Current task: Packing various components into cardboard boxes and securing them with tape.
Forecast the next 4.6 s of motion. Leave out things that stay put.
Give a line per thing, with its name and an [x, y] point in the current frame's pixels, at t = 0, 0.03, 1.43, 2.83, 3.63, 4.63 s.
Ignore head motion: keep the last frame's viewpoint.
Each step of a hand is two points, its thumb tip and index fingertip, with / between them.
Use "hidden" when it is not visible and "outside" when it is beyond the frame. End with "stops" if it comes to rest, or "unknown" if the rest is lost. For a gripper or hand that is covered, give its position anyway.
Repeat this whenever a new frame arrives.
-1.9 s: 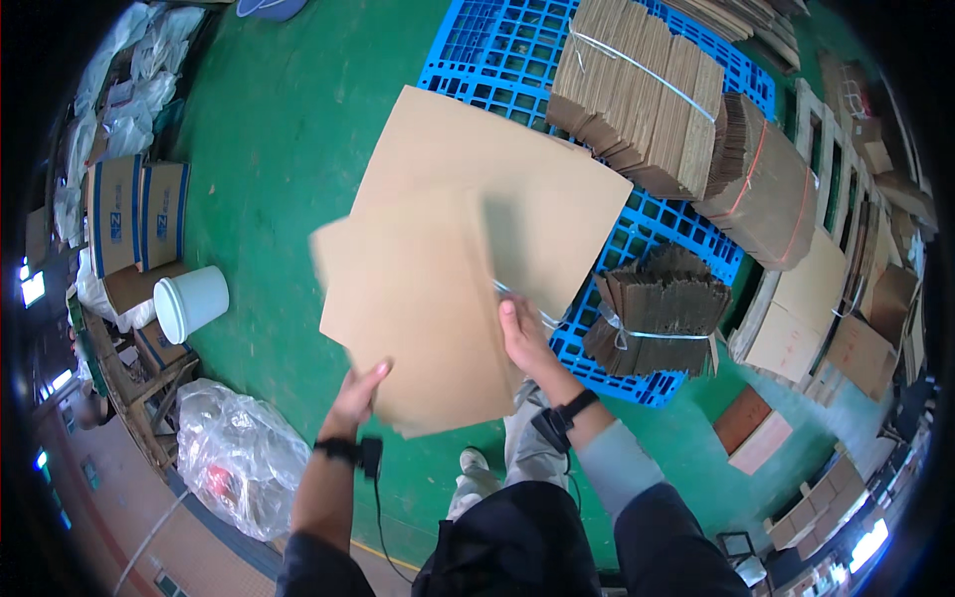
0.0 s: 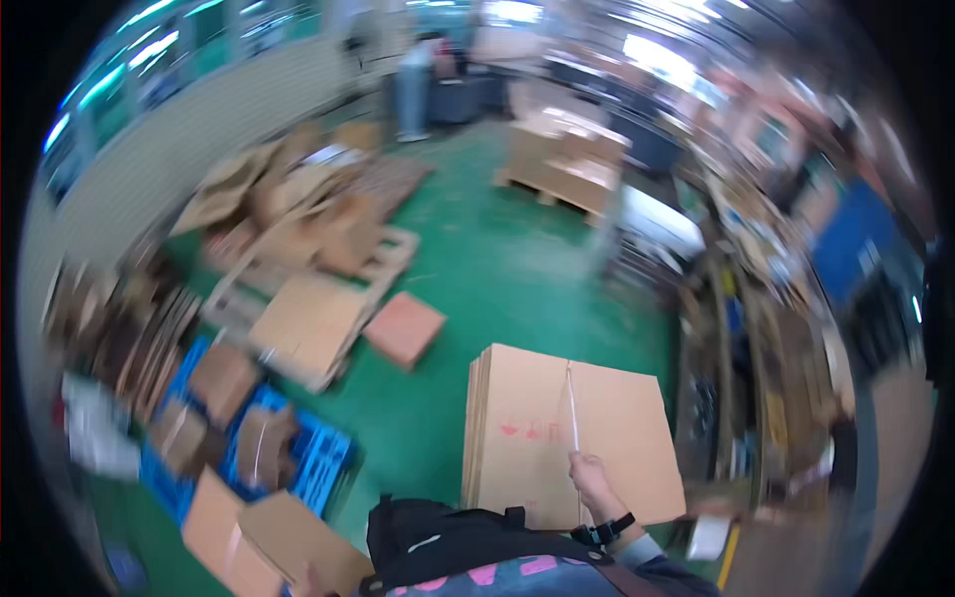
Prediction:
stack of plain cardboard sheets: [303, 543] [311, 524] [528, 194] [692, 175] [729, 184] [772, 261]
bundle of flattened cartons: [567, 437] [586, 439] [675, 280] [687, 226] [699, 233] [699, 233]
cardboard box with red markings: [575, 437] [592, 441] [682, 285] [691, 225] [700, 232] [700, 232]
white plastic strap: [573, 418] [588, 418] hidden hidden [705, 226] [705, 226]
left hand: [299, 534]/[281, 529] [301, 506]/[281, 499] [507, 210]/[499, 209] [686, 167]/[684, 170] [722, 180]/[722, 187] [743, 215]/[743, 219]
right hand: [582, 454]/[580, 469] [589, 452]/[587, 466] [694, 282]/[690, 280] [702, 211]/[698, 207] [713, 176]/[714, 185] [753, 263]/[747, 266]

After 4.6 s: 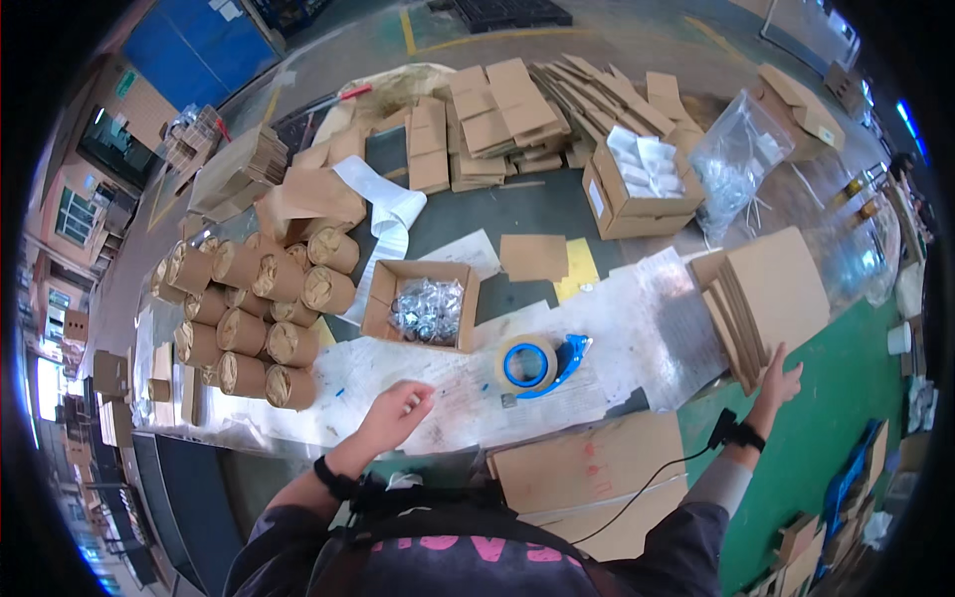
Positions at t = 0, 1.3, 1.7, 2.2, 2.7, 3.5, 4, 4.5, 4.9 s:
white plastic strap: [597, 503] [597, 503] [597, 503] [597, 503] [597, 503] [632, 512] [432, 502] hidden hidden
utility knife: hidden [260, 431] [260, 431] [372, 524] [508, 590] [598, 518] [611, 583] [538, 573] [454, 530]
left hand: [429, 407]/[429, 392] [327, 468]/[320, 451] [259, 444]/[255, 439] [260, 435]/[259, 428] [354, 508]/[367, 491] [576, 535]/[561, 539] [363, 515]/[357, 503] [470, 535]/[478, 517] [319, 449]/[302, 430]
right hand: [770, 348]/[786, 365] [504, 519]/[509, 504] [354, 504]/[350, 491] [288, 459]/[279, 449] [508, 590]/[508, 586] [591, 527]/[591, 524] [607, 583]/[603, 584] [537, 577]/[537, 570] [471, 534]/[468, 523]

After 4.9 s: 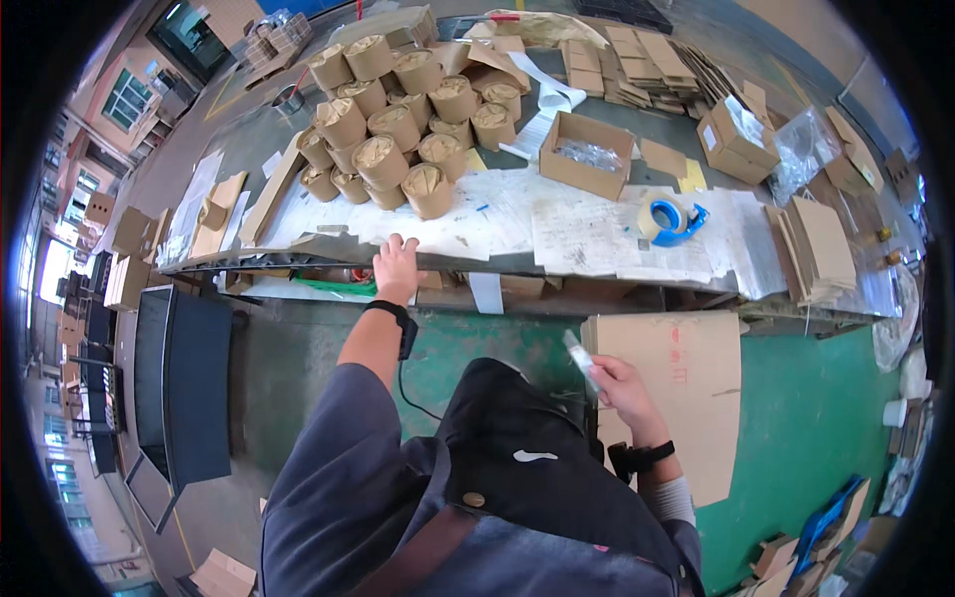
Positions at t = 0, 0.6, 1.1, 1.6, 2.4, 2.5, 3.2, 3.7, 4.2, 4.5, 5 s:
cardboard box with red markings: [671, 400] [671, 400] [671, 410] [666, 422] [727, 438] [729, 442] [751, 446] [724, 424] [749, 428] [731, 421] [708, 375]
utility knife: [582, 360] [483, 264] hidden hidden hidden hidden hidden hidden hidden hidden hidden
left hand: [424, 274]/[416, 247] [416, 270]/[414, 264] [604, 344]/[613, 323] [630, 314]/[610, 318] [786, 317]/[764, 257] [781, 322]/[766, 261] [768, 350]/[799, 355] [666, 448]/[676, 480] [744, 410]/[782, 403] [757, 349]/[760, 328] [757, 328]/[767, 326]
right hand: [594, 371]/[587, 364] [480, 274]/[477, 276] [599, 533]/[595, 542] [636, 552]/[621, 542] outside/[693, 592] outside/[694, 587] [754, 534]/[755, 542] [762, 478]/[778, 460] [743, 492]/[756, 468] [749, 502]/[768, 509] [736, 246]/[726, 263]

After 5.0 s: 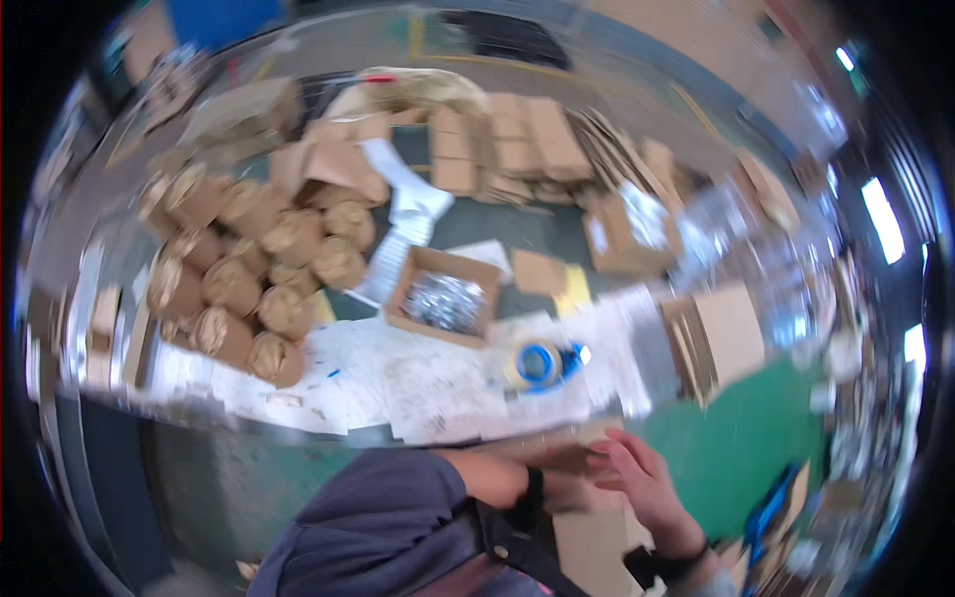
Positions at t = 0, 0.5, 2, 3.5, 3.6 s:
cardboard box with red markings: [589, 515] [596, 525] [618, 536] [639, 564] [646, 563]
blue tape dispenser: [543, 364] [608, 391] [649, 554] hidden hidden
left hand: [642, 477]/[658, 460] [666, 466]/[673, 423] [626, 470]/[621, 471] [629, 486]/[631, 492] [615, 476]/[621, 488]
right hand: [614, 445]/[607, 435] [617, 402]/[625, 390] [617, 574]/[665, 557] outside outside

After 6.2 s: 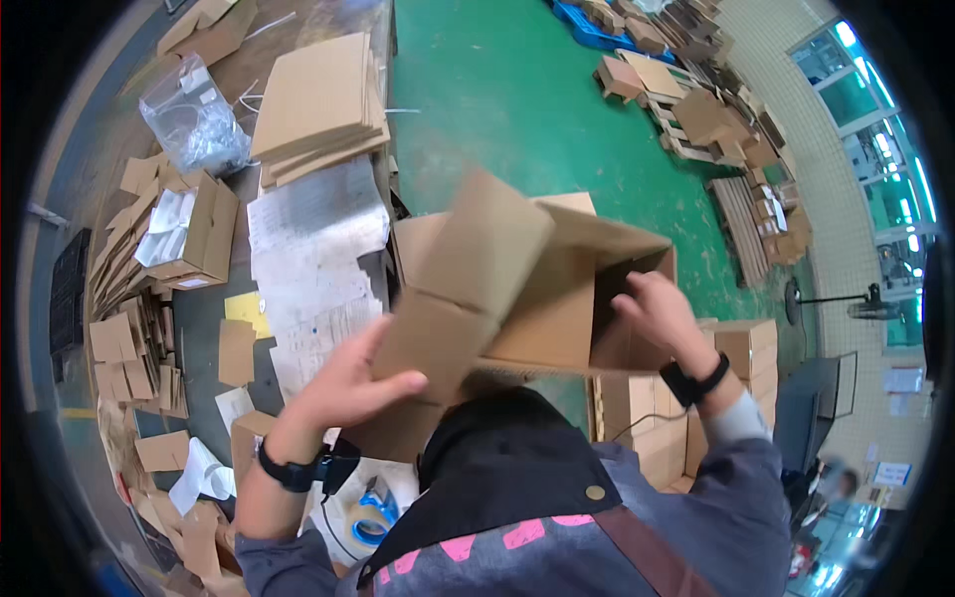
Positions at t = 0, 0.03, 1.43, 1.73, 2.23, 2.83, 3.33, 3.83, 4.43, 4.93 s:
cardboard box with red markings: [567, 298] [574, 300] [545, 300] stops
slotted cardboard divider: [455, 306] [475, 306] [548, 306] [540, 285] stops
paper-wrapped cylinder: hidden hidden hidden hidden hidden [366, 595] outside outside outside outside
paper-wrapped cylinder: hidden hidden hidden hidden hidden outside outside outside outside [590, 326]
paper-wrapped cylinder: hidden hidden hidden hidden hidden outside outside outside outside [557, 261]
left hand: [395, 382]/[383, 322] [423, 381]/[414, 324] [514, 295]/[499, 307] [528, 252]/[498, 243] [408, 581]/[383, 549] [376, 564]/[353, 588] [415, 580]/[388, 578] outside outside outside
right hand: [622, 312]/[641, 277] [636, 300]/[661, 261] [568, 316]/[577, 333] [579, 282]/[590, 273] [499, 339]/[473, 295] [584, 478]/[537, 437] outside outside outside [575, 335]/[572, 267]

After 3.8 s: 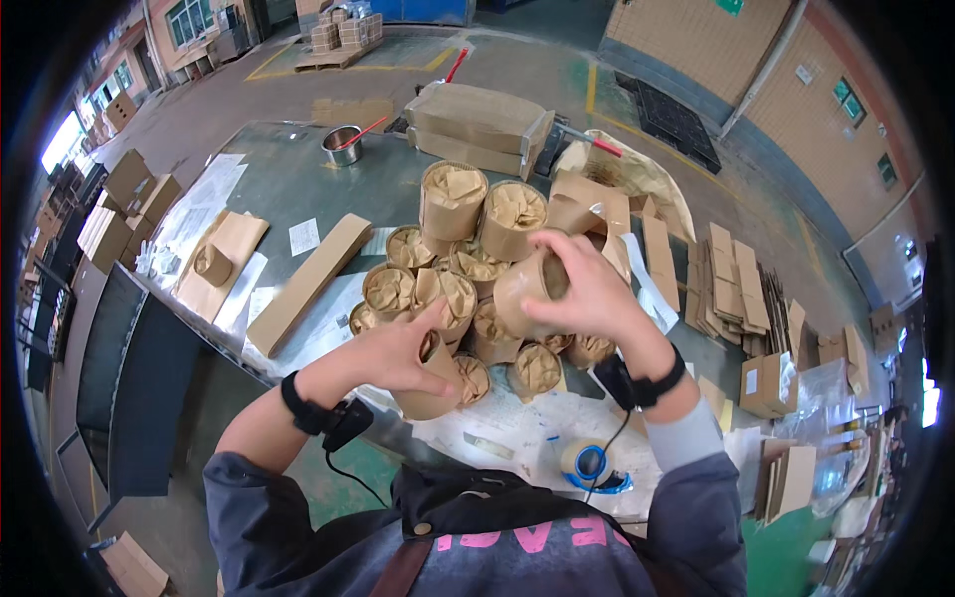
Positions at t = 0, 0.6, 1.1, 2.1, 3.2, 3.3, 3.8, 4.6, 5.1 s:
paper-wrapped cylinder: [425, 381] [425, 391] [634, 502] outside outside outside [626, 592] outside hidden
paper-wrapped cylinder: [445, 298] [423, 311] [646, 411] outside [650, 592] [651, 591] [637, 585] [647, 594] hidden
paper-wrapped cylinder: [530, 294] [564, 374] outside hidden [650, 563] [650, 563] [650, 563] [650, 563] hidden
paper-wrapped cylinder: [512, 219] [620, 317] outside [675, 565] [675, 565] [675, 565] [675, 565] [675, 565] hidden
left hand: [441, 391]/[436, 299] [439, 392]/[441, 318] [643, 519]/[650, 424] outside outside/[649, 589] outside/[649, 590] outside/[623, 591] outside [663, 505]/[670, 487]
right hand: [528, 310]/[537, 245] [593, 405]/[623, 349] outside outside outside outside outside [642, 589]/[643, 586] outside

